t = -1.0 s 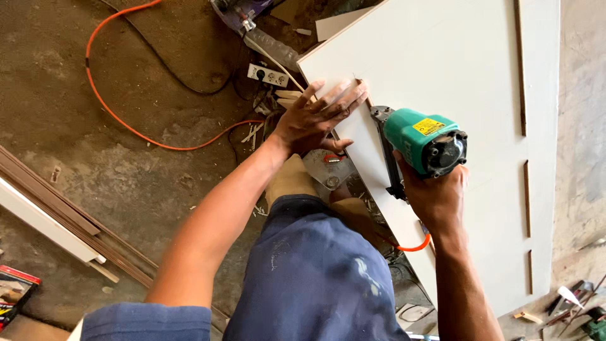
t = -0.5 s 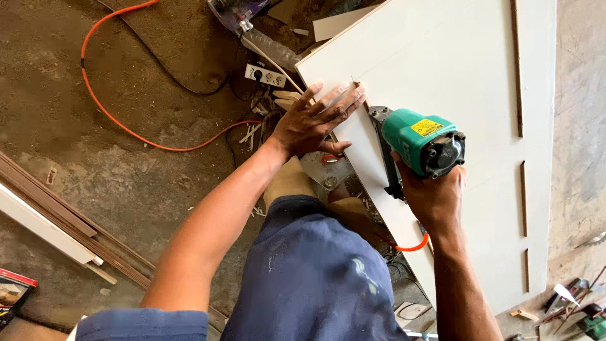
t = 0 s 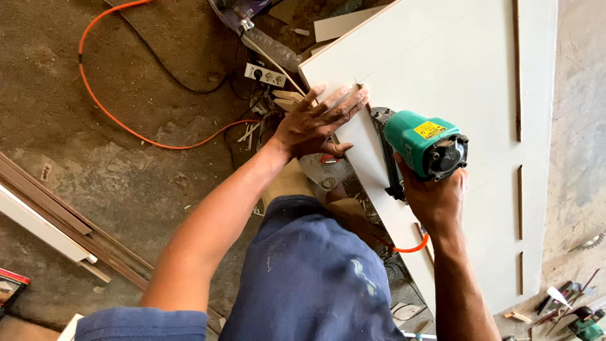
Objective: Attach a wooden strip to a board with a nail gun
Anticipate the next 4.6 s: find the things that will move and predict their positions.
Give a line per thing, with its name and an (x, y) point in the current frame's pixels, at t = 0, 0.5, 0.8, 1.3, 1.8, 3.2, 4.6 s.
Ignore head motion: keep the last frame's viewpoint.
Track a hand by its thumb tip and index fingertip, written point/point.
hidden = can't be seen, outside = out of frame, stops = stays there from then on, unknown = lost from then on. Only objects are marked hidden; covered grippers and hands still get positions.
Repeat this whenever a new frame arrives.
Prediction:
green pneumatic nail gun: (419, 147) (418, 146) (418, 147) (419, 142) (420, 139) (432, 202) (436, 195)
left hand: (354, 141)/(366, 101) (353, 141)/(365, 102) (354, 141)/(366, 102) (352, 140)/(365, 102) (352, 140)/(365, 101) (371, 187)/(393, 150) (372, 188)/(396, 153)
right hand: (399, 155)/(417, 157) (397, 154)/(419, 153) (398, 155)/(416, 156) (397, 147)/(418, 146) (407, 145)/(423, 153) (418, 211)/(426, 225) (423, 212)/(431, 224)

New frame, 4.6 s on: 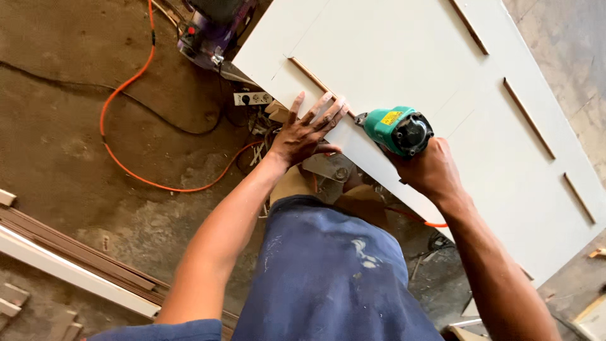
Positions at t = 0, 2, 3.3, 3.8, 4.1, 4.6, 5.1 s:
green pneumatic nail gun: (394, 132) (471, 328) hidden hidden hidden (594, 286) (594, 286)
long white board with wooden strips: (473, 156) (473, 156) (473, 156) (473, 156) (473, 156) (462, 148) (454, 194)
left hand: (345, 152)/(347, 109) (395, 231)/(387, 227) (385, 273)/(383, 273) (507, 193)/(488, 200) (559, 123)/(573, 85) (540, 125)/(543, 88) (519, 155)/(517, 124)
right hand: (387, 152)/(403, 162) (460, 321)/(455, 323) unknown

